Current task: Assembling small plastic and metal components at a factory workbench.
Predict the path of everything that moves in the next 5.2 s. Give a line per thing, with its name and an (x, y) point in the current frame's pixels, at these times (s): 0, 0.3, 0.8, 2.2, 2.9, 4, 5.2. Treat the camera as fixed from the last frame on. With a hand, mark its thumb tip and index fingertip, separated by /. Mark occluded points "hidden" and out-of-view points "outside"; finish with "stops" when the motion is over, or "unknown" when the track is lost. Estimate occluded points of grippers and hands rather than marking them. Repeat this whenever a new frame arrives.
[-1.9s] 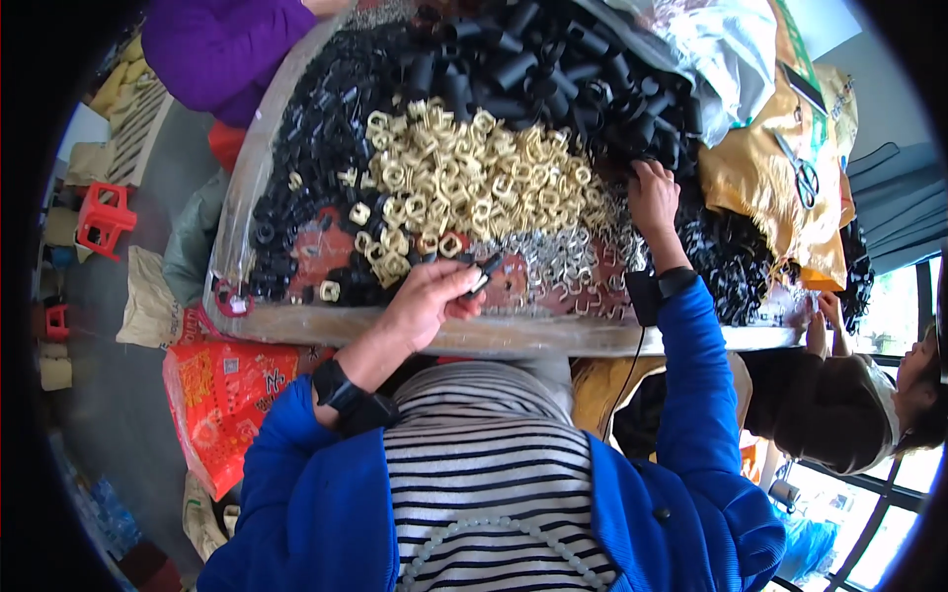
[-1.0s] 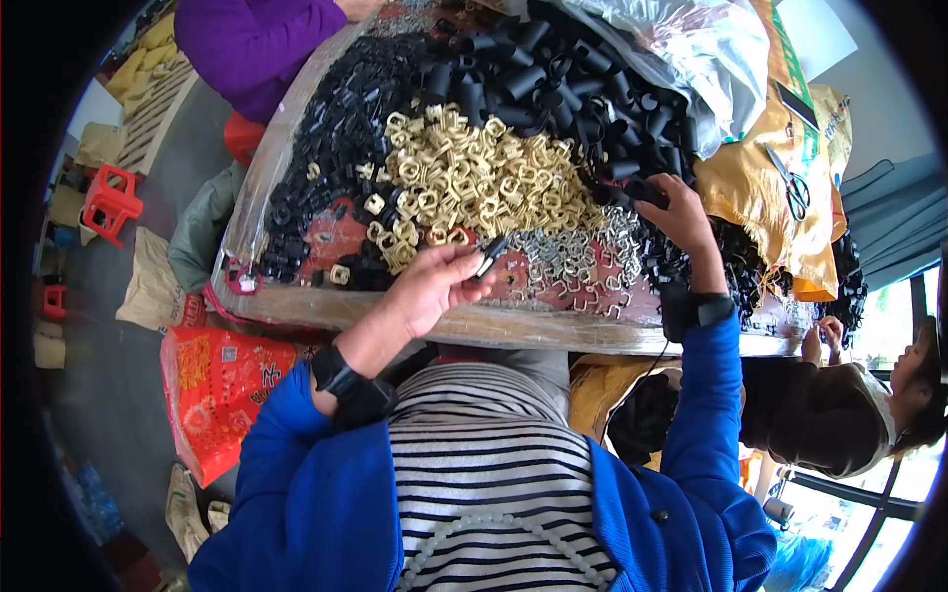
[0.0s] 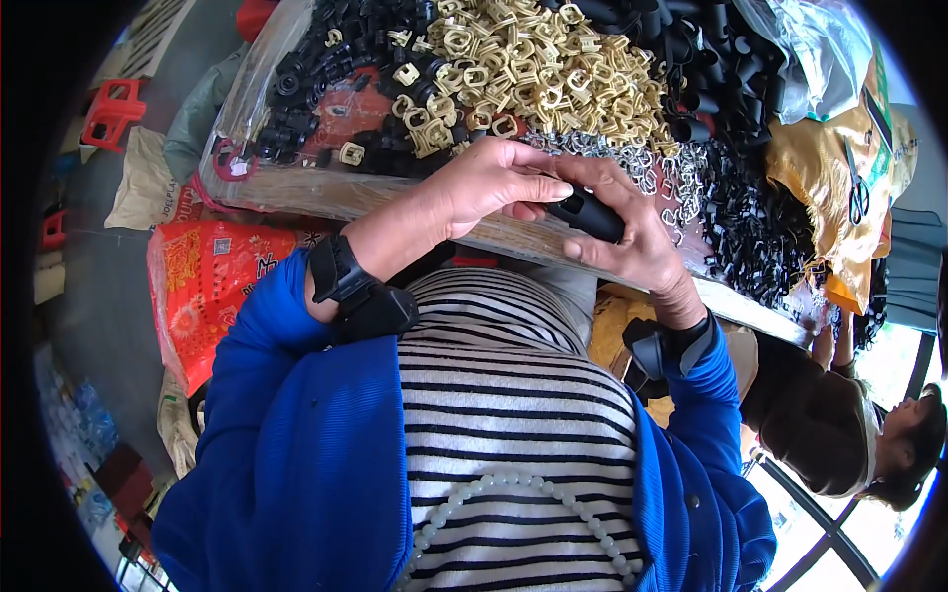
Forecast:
black plastic tube sleeve: (587, 213) (591, 234) (649, 264) hidden hidden hidden hidden
black plastic lock core: hidden hidden hidden hidden hidden (374, 135) (474, 137)
left hand: (566, 187)/(570, 179) (571, 214)/(578, 193) (531, 179)/(544, 155) (476, 135)/(447, 67) (322, 128)/(309, 94) (380, 114)/(381, 100) (456, 142)/(481, 112)
right hand: (566, 243)/(569, 170) (594, 285)/(555, 184) (672, 252)/(644, 231) (474, 162)/(488, 143) (528, 152)/(529, 139) (578, 182)/(576, 175) (550, 158)/(537, 147)

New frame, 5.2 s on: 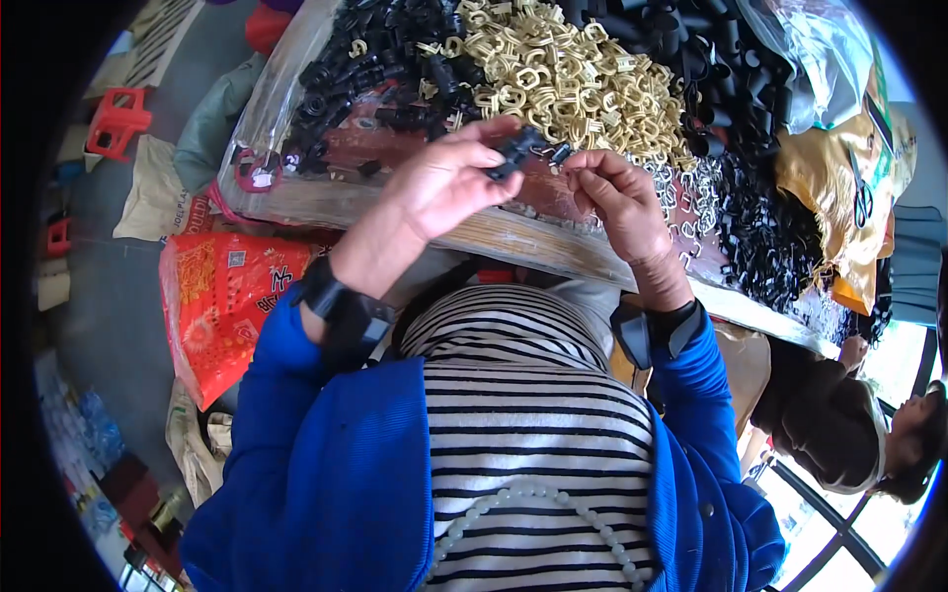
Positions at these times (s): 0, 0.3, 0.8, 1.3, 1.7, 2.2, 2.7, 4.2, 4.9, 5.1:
black plastic lock core: (512, 152) (549, 163) (527, 155) (517, 138) (529, 147) (570, 182) (573, 210) (585, 200) stops
left hand: (496, 157)/(519, 128) (543, 179)/(558, 158) (548, 180)/(551, 168) (548, 154)/(543, 149) (556, 159)/(555, 163) (558, 173)/(576, 180) (571, 205)/(586, 206) (568, 195)/(587, 204) (575, 195)/(591, 205) (578, 196)/(592, 204)
right hand: (583, 174)/(570, 163) (571, 167)/(564, 148) (560, 173)/(556, 151) (559, 173)/(567, 144) (571, 174)/(572, 163) (587, 201)/(587, 189) (586, 225)/(583, 215) (672, 240)/(678, 235) (659, 227)/(665, 224) (659, 227)/(665, 224)

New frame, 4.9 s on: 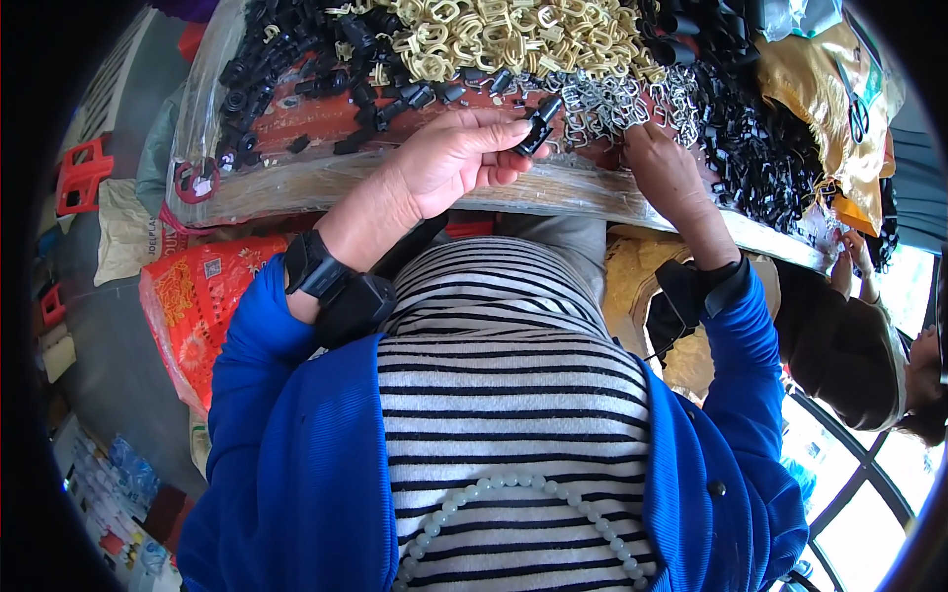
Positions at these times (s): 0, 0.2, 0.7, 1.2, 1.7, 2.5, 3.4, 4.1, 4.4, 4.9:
black plastic lock core: (538, 127) (536, 126) (548, 117) (546, 117) (559, 111) (555, 109) (567, 121) (542, 134) (520, 112) (517, 99)
left hand: (518, 123)/(541, 131) (519, 123)/(541, 130) (535, 110)/(550, 121) (532, 112)/(548, 122) (531, 114)/(560, 110) (528, 110)/(560, 109) (536, 126)/(567, 117) (528, 128)/(549, 139) (502, 108)/(518, 119) (500, 97)/(514, 106)
right hand: (633, 148)/(639, 145) (633, 148)/(639, 145) (633, 153)/(647, 147) (627, 149)/(635, 147) (604, 131)/(593, 146) (595, 129)/(588, 134) (575, 140)/(585, 141) (553, 145)/(565, 136) (553, 86)/(562, 70) (562, 84)/(569, 60)

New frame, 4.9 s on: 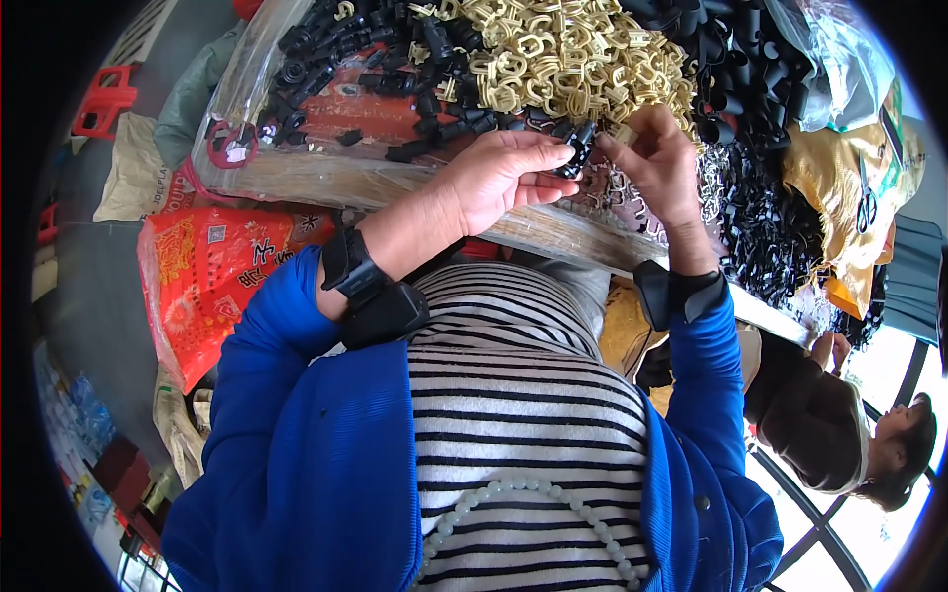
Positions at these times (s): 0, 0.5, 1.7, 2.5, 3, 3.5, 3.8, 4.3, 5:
black plastic lock core: (576, 151) (594, 162) (634, 194) (656, 199) (663, 203) (651, 198) (646, 168) (640, 235) hidden
cream plastic ring clip: (622, 135) (611, 169) (628, 202) (644, 207) (654, 210) (641, 207) (630, 176) hidden hidden
small black plastic button: hidden hidden hidden (651, 202) (655, 202) (642, 200) (634, 168) hidden hidden
black plastic tube sleeve: hidden hidden hidden hidden hidden (714, 127) (729, 183) (667, 254) (666, 281)
left hand: (562, 146)/(571, 156) (580, 162)/(595, 163) (625, 197)/(629, 202) (638, 191)/(645, 207) (655, 187)/(654, 206) (648, 188)/(646, 193) (634, 155)/(638, 157) (655, 228)/(652, 222) (662, 240)/(660, 222)
right hand: (614, 141)/(626, 121) (615, 177)/(616, 151) (733, 226)/(740, 216) (640, 212)/(664, 191) (678, 207)/(698, 178) (715, 141)/(720, 113) (715, 185)/(734, 144) (650, 262)/(673, 221) (652, 320)/(653, 222)

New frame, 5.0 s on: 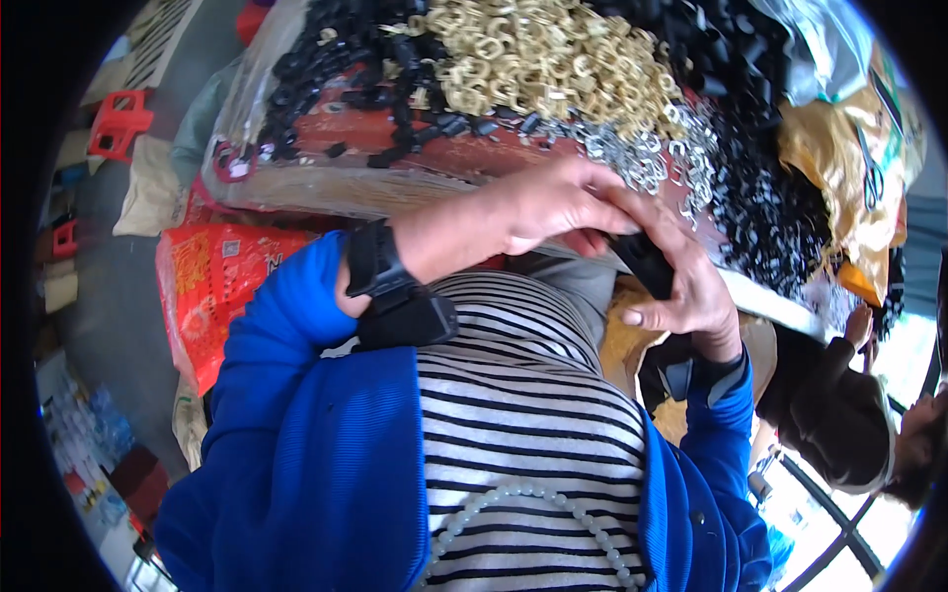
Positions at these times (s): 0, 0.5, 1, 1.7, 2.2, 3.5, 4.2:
black plastic tube sleeve: (644, 262) (722, 341) (707, 370) hidden hidden hidden hidden
black plastic lock core: hidden hidden hidden (363, 100) (368, 105) (593, 198) (598, 205)
left hand: (636, 220)/(639, 205) (455, 85)/(450, 59) (375, 81)/(368, 60) (366, 101)/(367, 78) (361, 103)/(372, 82) (583, 184)/(601, 197) (582, 195)/(605, 205)
right hand: (627, 302)/(621, 199) (727, 329)/(730, 321) (716, 351)/(714, 346) (724, 309)/(728, 305) (661, 228)/(669, 227) (602, 212)/(602, 203) (609, 234)/(611, 215)

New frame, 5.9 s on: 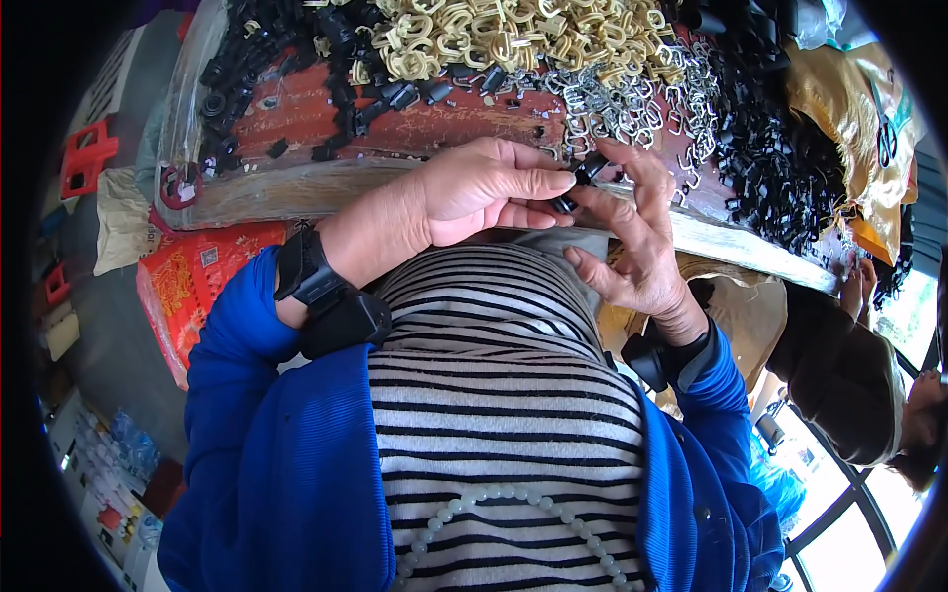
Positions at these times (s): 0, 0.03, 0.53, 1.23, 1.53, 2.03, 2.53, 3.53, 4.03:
black plastic lock core: (578, 182) (578, 181) (575, 186) (574, 173) (572, 177) (573, 188) (582, 179) (581, 119) (580, 114)
tiny metal spring: hidden hidden hidden hidden hidden hidden hidden (636, 120) (596, 147)
left hand: (561, 174)/(577, 178) (560, 174)/(575, 177) (559, 177)/(573, 179) (550, 165)/(572, 172) (549, 165)/(571, 173) (553, 167)/(568, 182) (554, 160)/(571, 177) (550, 115)/(572, 130) (543, 107)/(576, 120)
right hand: (572, 250)/(579, 189) (572, 250)/(579, 189) (567, 253)/(569, 191) (570, 245)/(577, 184) (572, 243)/(572, 186) (572, 245)/(569, 197) (665, 148)/(678, 117) (658, 123)/(644, 117) (604, 157)/(599, 144)

